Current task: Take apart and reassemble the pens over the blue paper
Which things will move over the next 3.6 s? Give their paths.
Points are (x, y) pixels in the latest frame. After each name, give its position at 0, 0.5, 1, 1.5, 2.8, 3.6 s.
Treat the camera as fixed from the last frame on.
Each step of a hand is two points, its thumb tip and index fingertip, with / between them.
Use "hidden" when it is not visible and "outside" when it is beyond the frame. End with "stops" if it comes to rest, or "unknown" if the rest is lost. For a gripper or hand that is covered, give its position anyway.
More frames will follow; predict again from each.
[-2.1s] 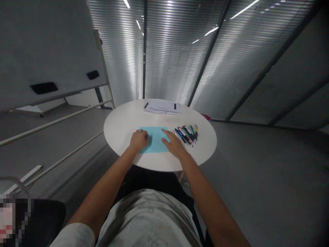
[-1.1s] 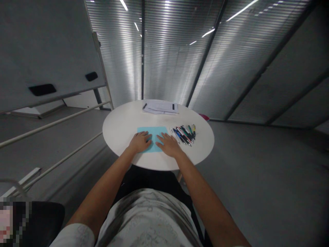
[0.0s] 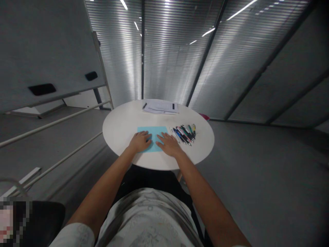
right hand: (156, 142)/(157, 135) (157, 142)/(157, 135) (169, 137)/(175, 127) (174, 134)/(184, 130) (181, 133)/(184, 129) unknown

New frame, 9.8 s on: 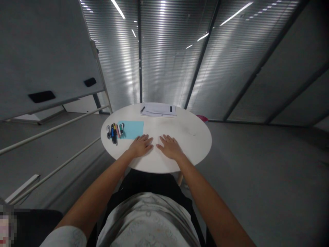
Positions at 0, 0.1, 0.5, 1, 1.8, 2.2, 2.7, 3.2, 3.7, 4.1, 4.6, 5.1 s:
left hand: (152, 146)/(152, 139) (152, 146)/(152, 139) (151, 146)/(152, 139) (151, 146)/(152, 139) (151, 146)/(152, 139) (148, 141)/(150, 136) (123, 129)/(119, 129) (124, 131)/(118, 128) (125, 132)/(121, 133) (126, 133)/(121, 130) (127, 133)/(122, 127) (127, 132)/(121, 126)

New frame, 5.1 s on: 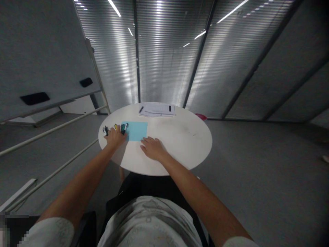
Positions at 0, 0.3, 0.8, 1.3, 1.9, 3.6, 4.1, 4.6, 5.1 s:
blue paper sheet: (134, 131) (135, 131) (146, 129) (150, 127) stops
white pen with dark grip: hidden hidden hidden hidden hidden hidden (123, 125) (128, 119) (160, 132)
left hand: (125, 133)/(119, 127) (122, 132)/(118, 128) (121, 132)/(118, 129) (122, 132)/(121, 129) (124, 132)/(122, 130) (125, 133)/(122, 133) (121, 128)/(120, 136) (119, 125)/(119, 130) (150, 134)/(149, 136)
right hand: (141, 146)/(141, 142) (142, 146)/(142, 143) (156, 142)/(157, 139) (161, 140)/(160, 137) (163, 139)/(163, 136) (165, 141)/(163, 140) (165, 141)/(163, 140) (167, 139)/(163, 137) (172, 128)/(168, 132)

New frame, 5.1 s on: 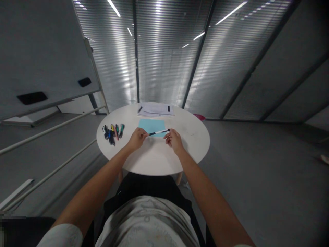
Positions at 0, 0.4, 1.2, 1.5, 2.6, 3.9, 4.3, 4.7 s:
right hand: (171, 128)/(167, 132) (165, 131)/(164, 135) (165, 131)/(167, 138) (165, 131)/(166, 139) (164, 132)/(165, 138) (163, 133)/(164, 136) (163, 134)/(164, 137) (162, 136)/(164, 136)

